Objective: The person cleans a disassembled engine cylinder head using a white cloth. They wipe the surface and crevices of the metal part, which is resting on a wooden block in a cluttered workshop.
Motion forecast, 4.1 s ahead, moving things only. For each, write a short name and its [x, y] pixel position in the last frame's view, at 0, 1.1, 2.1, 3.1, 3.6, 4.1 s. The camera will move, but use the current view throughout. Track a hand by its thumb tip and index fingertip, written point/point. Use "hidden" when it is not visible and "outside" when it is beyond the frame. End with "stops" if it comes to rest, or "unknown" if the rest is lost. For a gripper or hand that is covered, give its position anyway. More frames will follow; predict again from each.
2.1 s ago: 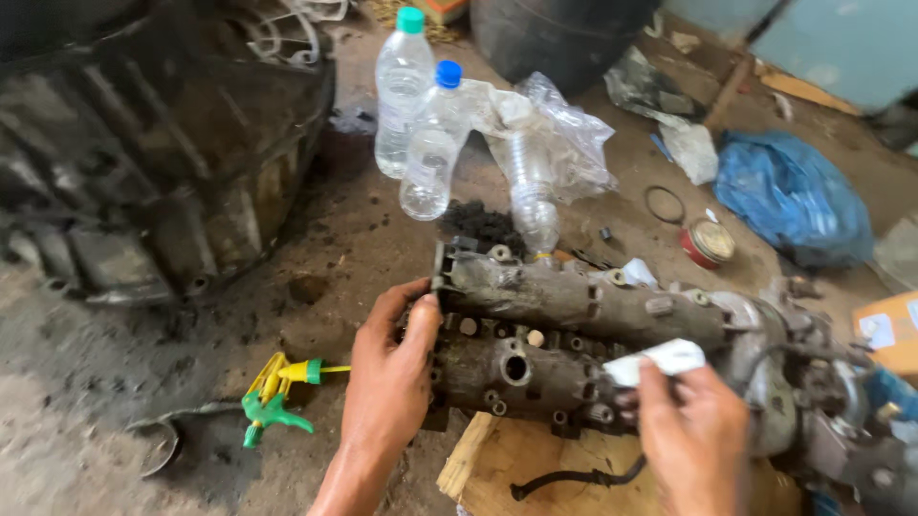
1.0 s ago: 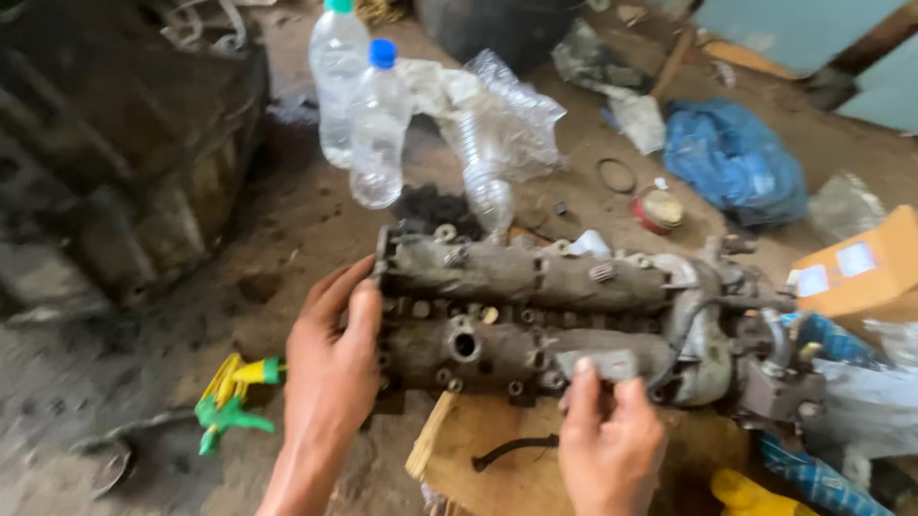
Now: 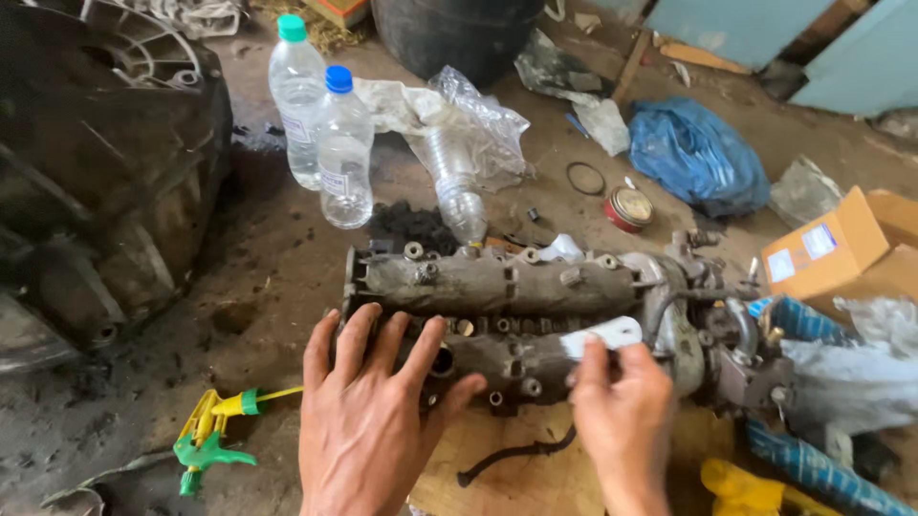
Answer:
small flat metal scraper blade: [601, 338] [585, 306] [508, 312] [487, 296] [451, 271] [460, 225]
left hand: [473, 370]/[436, 312] [458, 360]/[435, 307] [460, 371]/[439, 310] [456, 376]/[437, 310] [446, 376]/[416, 324] [390, 302]/[334, 271]
right hand: [582, 343]/[579, 363] [559, 306]/[557, 306] [500, 315]/[496, 307] [467, 296]/[472, 288] [452, 261]/[454, 271] [456, 228]/[464, 204]

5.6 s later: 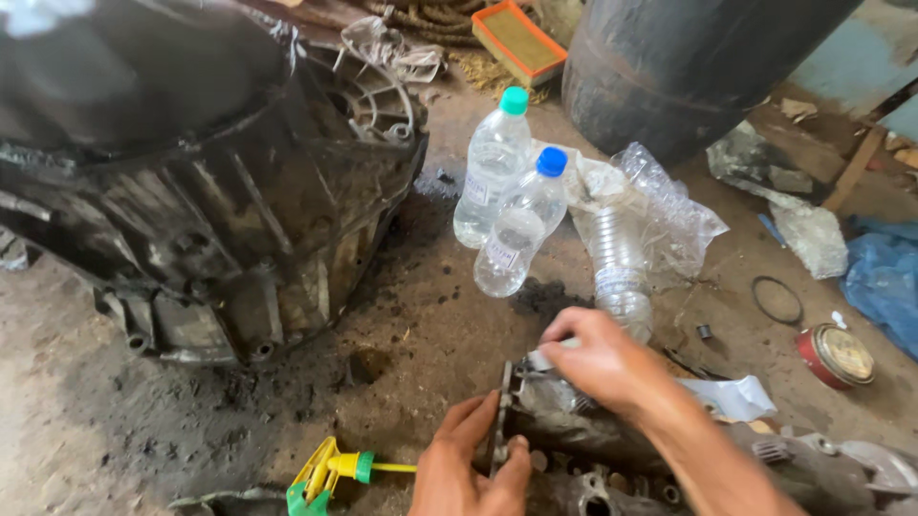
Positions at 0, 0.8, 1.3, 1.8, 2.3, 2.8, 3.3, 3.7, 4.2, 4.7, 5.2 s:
small flat metal scraper blade: [552, 353] [555, 358] [549, 357] [542, 352] [538, 359] [536, 357] [547, 362] [568, 339] [602, 482] outside outside
left hand: [513, 450]/[490, 396] [506, 457]/[482, 415] [484, 461]/[470, 429] [466, 435]/[470, 415] [463, 443]/[470, 423] [464, 447]/[468, 425] [487, 459]/[472, 418] [512, 454]/[488, 401] [523, 455]/[497, 410] [541, 464]/[505, 433] [471, 510]/[474, 457]
right hand: [542, 350]/[548, 350] [546, 354]/[552, 352] [530, 361]/[537, 357] [529, 348]/[534, 352] [525, 357]/[529, 356] [525, 348]/[526, 352] [534, 359]/[542, 360] [568, 339]/[564, 344] outside outside outside

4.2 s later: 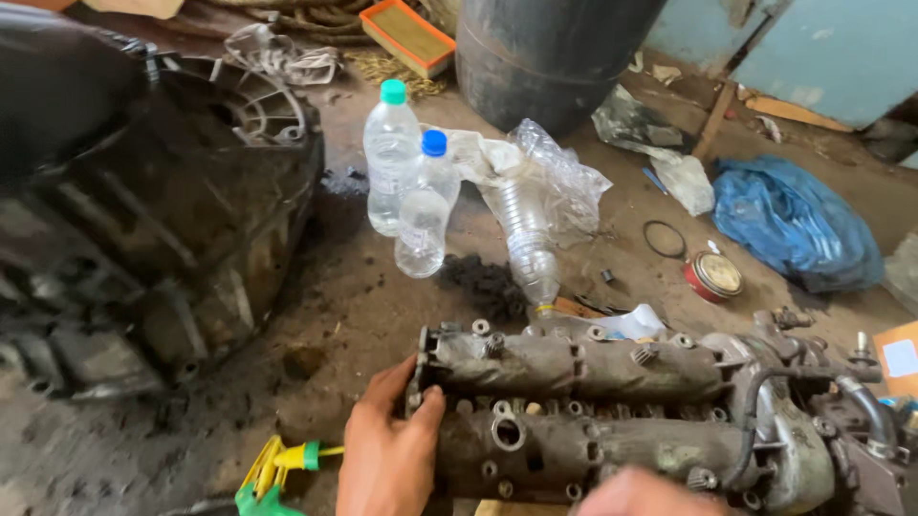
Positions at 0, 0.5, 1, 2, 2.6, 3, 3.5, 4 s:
small flat metal scraper blade: [514, 400] outside [499, 483] [493, 514] outside outside [513, 515] outside
left hand: [440, 389]/[419, 359] [445, 387]/[423, 375] [391, 437]/[402, 403] [388, 451]/[395, 413] [414, 461]/[404, 412] [417, 454]/[406, 403] [412, 456]/[403, 402] [415, 462]/[401, 408]
right hand: [604, 497]/[593, 463] outside [493, 489]/[496, 475] [474, 515]/[477, 496] [480, 488]/[475, 494] [491, 498]/[483, 500] [486, 503]/[479, 496] [478, 514]/[473, 500]

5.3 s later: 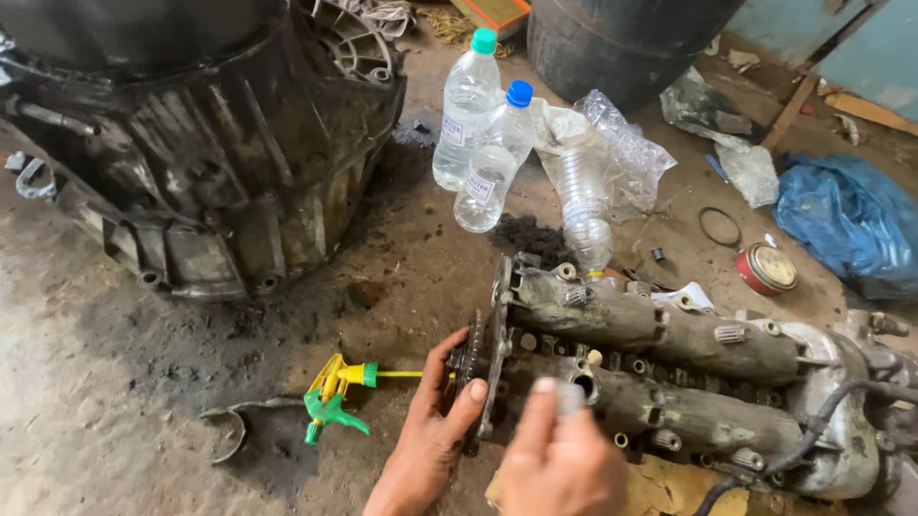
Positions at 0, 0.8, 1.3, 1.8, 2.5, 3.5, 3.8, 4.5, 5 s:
small flat metal scraper blade: [565, 398] [569, 361] [569, 361] [569, 357] hidden [554, 332] [542, 339] [542, 342] [560, 359]
left hand: [483, 388]/[470, 338] [496, 336]/[479, 305] [509, 335]/[492, 306] [505, 333]/[490, 302] [465, 332]/[485, 311] [467, 322]/[491, 304] [475, 325]/[495, 304] stops
right hand: [552, 386]/[549, 400] [554, 361]/[560, 378] [575, 375]/[556, 346] [569, 370]/[554, 347] [530, 345]/[523, 324] [546, 324]/[546, 312] [542, 331]/[538, 321] [546, 343]/[547, 332] [565, 355]/[564, 344]

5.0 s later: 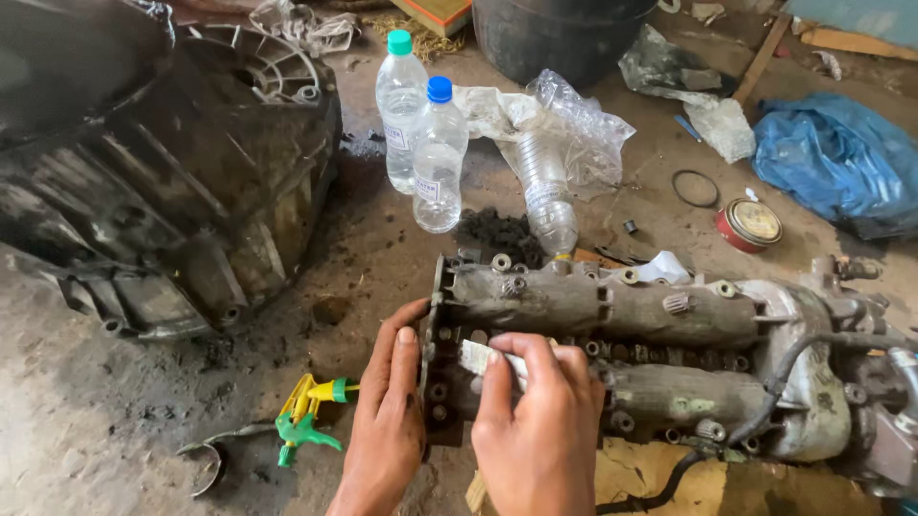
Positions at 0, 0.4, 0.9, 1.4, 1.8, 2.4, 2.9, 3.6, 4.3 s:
small flat metal scraper blade: [491, 361] [472, 364] [479, 380] [489, 372] [491, 389] [467, 390] [459, 395] [458, 414] [458, 431]
right hand: [495, 356]/[495, 344] [487, 356]/[487, 341] [475, 366]/[484, 361] [467, 368]/[465, 377] [466, 378]/[465, 387] [463, 379]/[461, 388] [460, 386]/[459, 395] [457, 423]/[458, 416] [467, 433]/[458, 438]

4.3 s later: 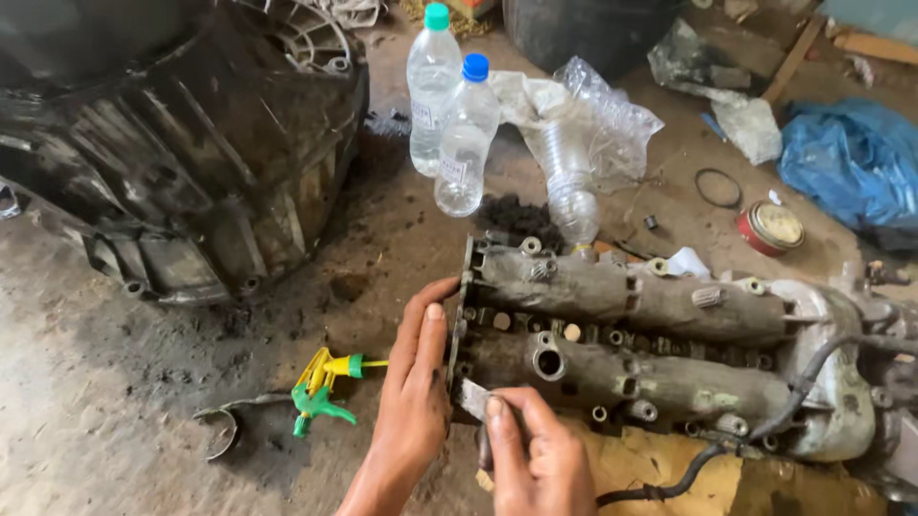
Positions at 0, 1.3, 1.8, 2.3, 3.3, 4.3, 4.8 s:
small flat metal scraper blade: [485, 404] [479, 407] [470, 414] [467, 361] hidden [552, 341] [540, 355]
right hand: [494, 406]/[483, 411] [489, 410]/[477, 408] [482, 413]/[481, 387] [474, 395]/[478, 371] [539, 368]/[521, 332] [554, 377]/[524, 348] [539, 383]/[511, 354]

